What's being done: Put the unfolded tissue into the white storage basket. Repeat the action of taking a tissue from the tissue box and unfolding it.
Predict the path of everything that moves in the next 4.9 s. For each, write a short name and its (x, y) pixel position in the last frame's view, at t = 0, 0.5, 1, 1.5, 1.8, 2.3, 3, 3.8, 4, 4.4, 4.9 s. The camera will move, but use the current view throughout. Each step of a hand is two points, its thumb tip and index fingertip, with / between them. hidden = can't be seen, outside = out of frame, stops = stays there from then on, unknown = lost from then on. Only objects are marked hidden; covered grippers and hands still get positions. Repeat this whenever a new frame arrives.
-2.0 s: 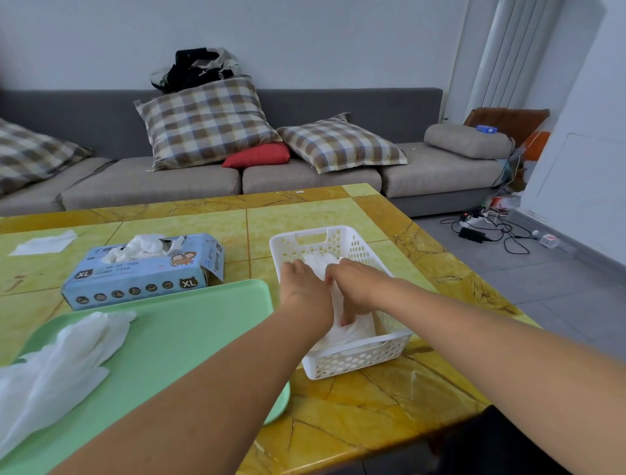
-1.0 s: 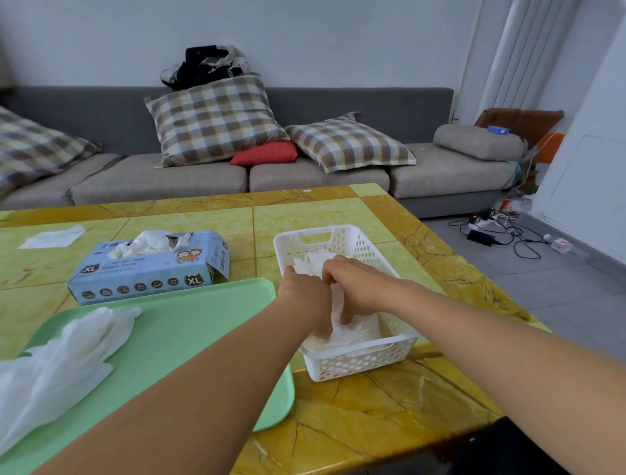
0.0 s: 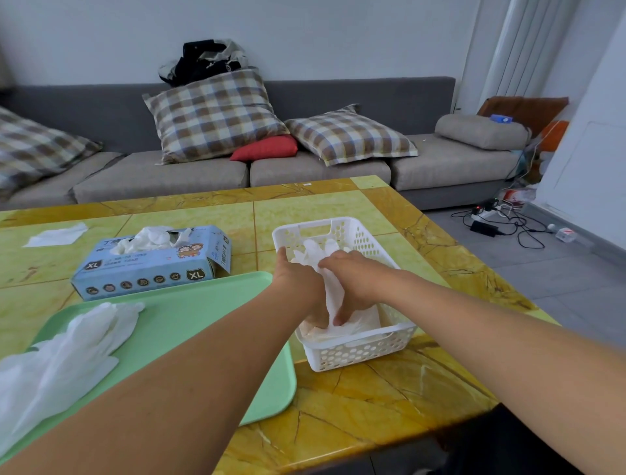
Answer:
white disposable glove: (334, 299) (331, 302) (304, 279) stops
white disposable glove: (66, 362) (66, 362) (48, 383) (107, 362) (171, 298) (176, 317) (169, 283) (188, 334) (195, 322) (189, 317) (201, 374)
white disposable glove: hidden hidden hidden hidden (46, 361) (5, 372) stops
left hand: (326, 316)/(303, 300) (330, 284)/(321, 268) (60, 343)/(67, 326) (80, 364)/(89, 329) (97, 332)/(111, 291) (180, 279)/(176, 263) (169, 271)/(192, 264) (154, 289)/(184, 292) (174, 269)/(184, 272) (159, 332)/(179, 326) (190, 366)/(200, 344)
right hand: (333, 326)/(321, 267) (339, 320)/(323, 266) (58, 393)/(62, 349) (135, 347)/(133, 348) (195, 268)/(181, 280) (160, 285)/(181, 303) (175, 261)/(185, 267) (191, 282)/(184, 286) (202, 267)/(202, 266) (217, 326)/(206, 325) (190, 364)/(198, 349)

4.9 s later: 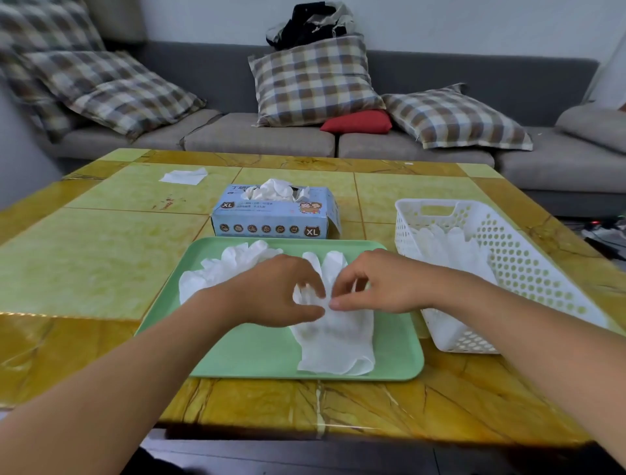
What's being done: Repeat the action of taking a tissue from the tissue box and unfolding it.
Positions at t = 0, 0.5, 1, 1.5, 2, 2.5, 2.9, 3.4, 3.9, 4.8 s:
white disposable glove: (220, 272) (220, 272) (184, 295) (190, 275) (207, 267) (294, 217) (359, 227) (366, 231) (361, 235) (327, 273)
white disposable glove: hidden hidden hidden hidden hidden (221, 279) (206, 269) stops
left hand: (326, 314)/(329, 296) (336, 337)/(320, 286) (180, 296)/(205, 257) (214, 304)/(222, 252) (237, 283)/(238, 244) (215, 283)/(224, 238) (368, 255)/(366, 208) (344, 198)/(361, 210) (367, 194)/(373, 213) (322, 220)/(332, 228)
right hand: (330, 312)/(328, 300) (336, 319)/(342, 268) (201, 299)/(202, 267) (244, 243)/(230, 256) (259, 231)/(240, 233) (333, 180)/(308, 188) (362, 197)/(341, 205) (355, 220)/(352, 207) (349, 253)/(323, 210) (346, 231)/(332, 231)

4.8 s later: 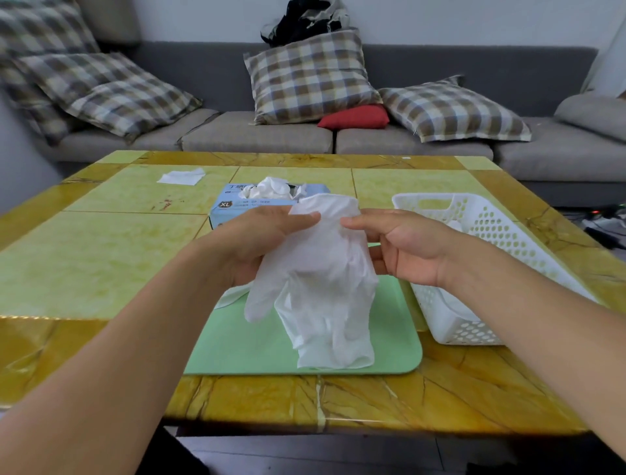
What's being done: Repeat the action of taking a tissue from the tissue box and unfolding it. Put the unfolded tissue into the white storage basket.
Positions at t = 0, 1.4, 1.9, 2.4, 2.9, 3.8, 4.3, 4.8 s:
white disposable glove: (321, 269) (333, 305) (329, 307) (329, 306) (335, 308) (338, 308) (338, 309) (331, 304)
left hand: (318, 217)/(329, 225) (323, 326)/(325, 317) (294, 294)/(292, 274) (319, 283)/(304, 251) (312, 337)/(316, 264) (333, 330)/(322, 267) (326, 337)/(327, 264) (315, 357)/(317, 341)
right hand: (342, 228)/(329, 228) (377, 324)/(351, 333) (310, 270)/(328, 261) (335, 265)/(328, 246) (344, 250)/(332, 242) (341, 243)/(340, 231) (359, 264)/(348, 251) (375, 351)/(340, 337)

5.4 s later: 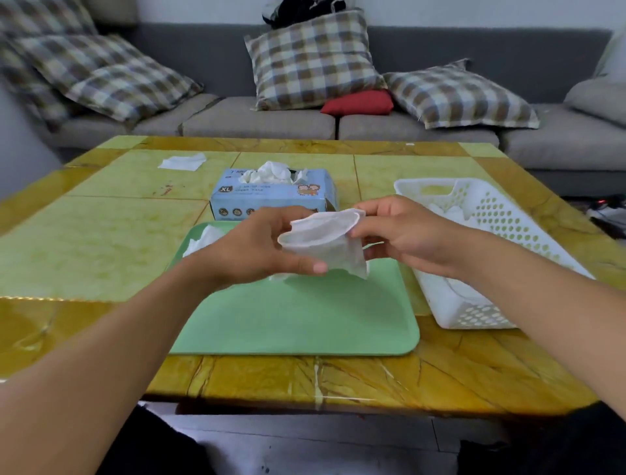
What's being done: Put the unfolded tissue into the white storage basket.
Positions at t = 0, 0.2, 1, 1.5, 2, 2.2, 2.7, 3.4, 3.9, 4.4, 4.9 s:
white disposable glove: (325, 243) (334, 227) outside (571, 102) (530, 235) (551, 264) (502, 261) (504, 261) (470, 265) stops
white disposable glove: (203, 241) (203, 241) (203, 241) (203, 241) (203, 241) (203, 241) (203, 241) (203, 241) (215, 267) (286, 269) (339, 240)
left hand: (330, 266)/(328, 239) (320, 200)/(327, 205) (499, 52)/(488, 77) (488, 124)/(476, 132) (466, 296)/(469, 291) (484, 264)/(478, 265) (431, 248)/(432, 224) (430, 214)/(438, 213) (209, 257)/(205, 224) (285, 248)/(277, 250) (321, 198)/(324, 192)
right hand: (347, 233)/(331, 234) (358, 207)/(352, 211) (540, 53)/(509, 64) (521, 138)/(526, 121) (510, 294)/(492, 287) (493, 256)/(482, 247) (476, 305)/(437, 229) (451, 261)/(430, 215) (229, 303)/(208, 267) (323, 260)/(314, 259) (336, 228)/(332, 204)

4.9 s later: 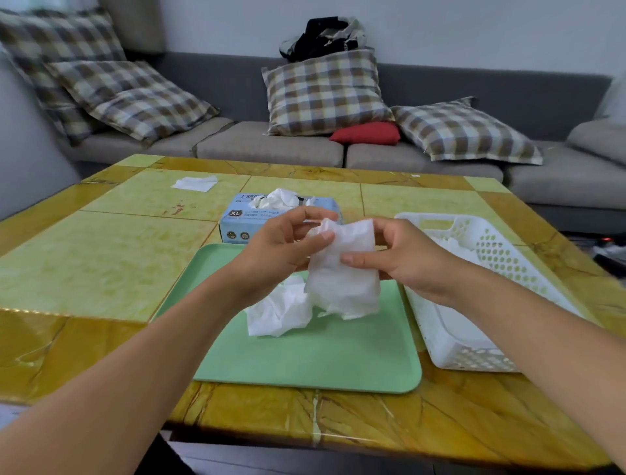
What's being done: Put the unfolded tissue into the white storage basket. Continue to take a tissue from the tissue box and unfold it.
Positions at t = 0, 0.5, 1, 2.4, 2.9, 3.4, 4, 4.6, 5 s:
white disposable glove: (344, 269) (357, 242) (330, 251) (339, 294) (345, 200) (339, 316) (337, 336) (335, 330) (333, 329)
white disposable glove: (280, 309) (266, 297) (214, 294) stops
left hand: (330, 229)/(332, 222) (243, 291)/(268, 282) (317, 223)/(329, 221) (322, 233)/(331, 234) (327, 186)/(335, 174) (319, 353)/(326, 348) (325, 327)/(325, 280) (328, 322)/(318, 267) (323, 302)/(312, 252)
right hand: (342, 259)/(339, 234) (374, 207)/(355, 202) (347, 221)/(347, 216) (349, 240)/(339, 244) (371, 198)/(365, 185) (369, 339)/(359, 345) (338, 288)/(332, 276) (348, 282)/(365, 271) (348, 240)/(331, 237)

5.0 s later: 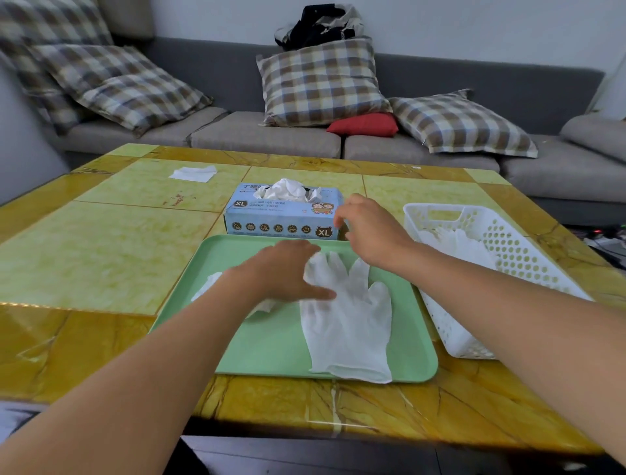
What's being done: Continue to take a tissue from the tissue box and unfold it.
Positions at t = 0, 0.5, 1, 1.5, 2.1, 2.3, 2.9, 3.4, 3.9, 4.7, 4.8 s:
white disposable glove: (213, 287) (230, 298) (343, 212) (361, 228) (378, 225) (369, 224) (349, 211) (340, 217) (318, 250) (348, 221) (354, 216)
left hand: (333, 294)/(319, 243) (224, 286)/(212, 288) (323, 197)/(328, 202) (359, 171)/(367, 198) (368, 169)/(345, 179) (358, 186)/(345, 198) (354, 173)/(367, 179) (336, 202)/(334, 198) (356, 178)/(351, 182) (338, 176)/(348, 190) (342, 171)/(351, 192)
right hand: (356, 231)/(338, 228) (242, 300)/(241, 294) (373, 209)/(348, 219) (377, 198)/(368, 206) (391, 185)/(369, 184) (380, 188)/(365, 171) (380, 196)/(374, 175) (406, 170)/(406, 172) (362, 255)/(360, 183) (383, 214)/(369, 205) (377, 218)/(364, 200)

